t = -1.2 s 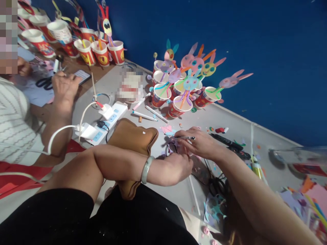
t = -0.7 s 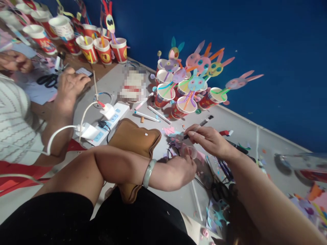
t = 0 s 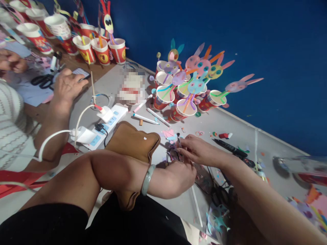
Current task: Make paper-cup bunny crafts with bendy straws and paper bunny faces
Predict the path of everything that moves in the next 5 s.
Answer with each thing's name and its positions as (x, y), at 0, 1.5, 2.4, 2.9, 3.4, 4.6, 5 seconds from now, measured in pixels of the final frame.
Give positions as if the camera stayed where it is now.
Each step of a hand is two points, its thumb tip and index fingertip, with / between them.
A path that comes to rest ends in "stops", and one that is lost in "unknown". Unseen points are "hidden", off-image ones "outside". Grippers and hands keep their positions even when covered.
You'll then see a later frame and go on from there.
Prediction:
clear pen with black ends: (179, 143) (200, 135) (214, 154) (217, 161) (215, 175) (207, 182) (201, 184)
left hand: (187, 169)/(189, 162) (186, 168)/(192, 158) (184, 167)/(193, 158) (182, 167)/(192, 158) (182, 166)/(190, 157) (185, 164)/(183, 164) (182, 163)/(181, 162)
right hand: (176, 149)/(180, 153) (190, 139)/(191, 143) (204, 150)/(201, 157) (208, 156)/(204, 161) (205, 168)/(202, 170) (198, 175)/(194, 175) (195, 178)/(190, 177)

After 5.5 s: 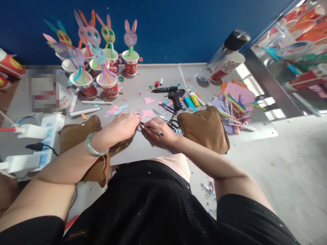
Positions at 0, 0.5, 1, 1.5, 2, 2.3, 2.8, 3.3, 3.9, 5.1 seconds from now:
clear pen with black ends: (152, 129) (144, 134) (146, 135) (151, 133) (157, 127) (160, 111) (151, 103) (170, 90) (149, 80) (143, 83)
small clear tape roll: (137, 116) (138, 115) (137, 115) (137, 114) (137, 115) (136, 114) (136, 107) (152, 87) (134, 89) (125, 93)
left hand: (133, 123)/(135, 124) (132, 123)/(136, 124) (133, 123)/(137, 124) (133, 122)/(137, 123) (133, 122)/(138, 123) (132, 122)/(135, 124) (128, 105)/(135, 104) (125, 102)/(130, 98) stops
right hand: (145, 129)/(143, 129) (141, 133)/(138, 132) (143, 133)/(138, 132) (147, 133)/(144, 133) (153, 127)/(148, 126) (151, 117)/(149, 111) (140, 113)/(143, 105) (161, 87)/(166, 86) (140, 94)/(142, 85) (136, 94)/(135, 85)

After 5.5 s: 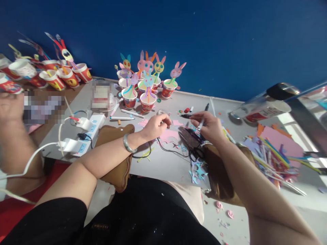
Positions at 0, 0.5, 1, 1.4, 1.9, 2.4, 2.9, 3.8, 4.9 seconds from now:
clear pen with black ends: (203, 118) (243, 125) (195, 105) (193, 104) (189, 103) (193, 116) (219, 157) (201, 171) (190, 167)
small red cap: (187, 110) (187, 110) (187, 110) (185, 110) (182, 109) (181, 120) (203, 155) (188, 169) (180, 162)
left hand: (164, 126)/(170, 125) (168, 147)/(169, 149) (168, 153)/(168, 155) (168, 153)/(168, 155) (168, 153)/(168, 155) (170, 149)/(171, 150) (163, 124)/(170, 120) (172, 142)/(172, 143) (166, 152)/(167, 154)
right hand: (191, 121)/(192, 116) (229, 123)/(230, 120) (190, 110)/(189, 107) (185, 110)/(186, 106) (183, 109)/(183, 106) (183, 120)/(182, 118) (203, 158)/(204, 152) (187, 173)/(187, 168) (182, 169)/(177, 164)

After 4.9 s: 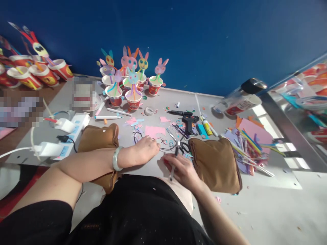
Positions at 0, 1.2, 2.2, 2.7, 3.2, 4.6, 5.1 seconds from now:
clear pen with black ends: (175, 161) (171, 123) (168, 125) stops
small red cap: (165, 157) (161, 126) (159, 128) stops
left hand: (153, 148)/(155, 150) (160, 155)/(158, 139) (163, 154)/(158, 135) (159, 149)/(159, 146) (161, 155)/(156, 137) (158, 147)/(157, 136) (159, 145)/(162, 137)
right hand: (168, 163)/(163, 159) (163, 128)/(162, 125) (160, 129)/(159, 128) (159, 130)/(158, 126) (159, 130)/(157, 126) (158, 131)/(157, 128) (160, 131)/(157, 128)

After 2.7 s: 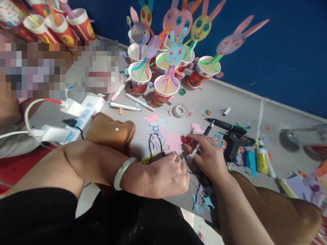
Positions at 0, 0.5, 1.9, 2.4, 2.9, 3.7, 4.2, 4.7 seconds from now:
left hand: (178, 171)/(179, 165) (178, 174)/(177, 147) (177, 164)/(180, 148) (179, 164)/(187, 152) (180, 163)/(188, 152) (179, 162)/(187, 152) (180, 165)/(188, 153) (180, 165)/(187, 152)

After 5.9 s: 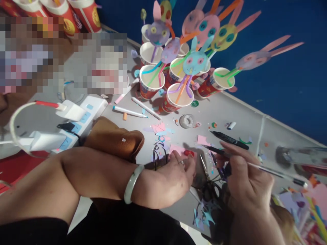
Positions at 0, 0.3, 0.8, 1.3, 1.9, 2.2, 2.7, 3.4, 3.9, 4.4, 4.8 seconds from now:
clear pen with black ends: (254, 165) (222, 140) (198, 138) (203, 135) (222, 156) (221, 166) (215, 181) (205, 184) (202, 182) (208, 183) (210, 162)
left hand: (181, 174)/(190, 166) (182, 175)/(191, 166) (182, 173)/(188, 164) (181, 174)/(189, 167) (186, 176)/(190, 165) (185, 173)/(192, 165) (183, 164)/(190, 163) (185, 162)/(188, 162) (185, 163)/(188, 163) (184, 162)/(187, 163) (183, 158)/(185, 160)
right hand: (230, 154)/(220, 143) (201, 145)/(200, 149) (188, 143)/(188, 146) (191, 140)/(192, 144) (203, 150)/(201, 155) (204, 156)/(202, 158) (198, 164)/(198, 165) (192, 168)/(192, 169) (189, 167)/(188, 167) (197, 170)/(195, 172) (197, 161)/(196, 153)

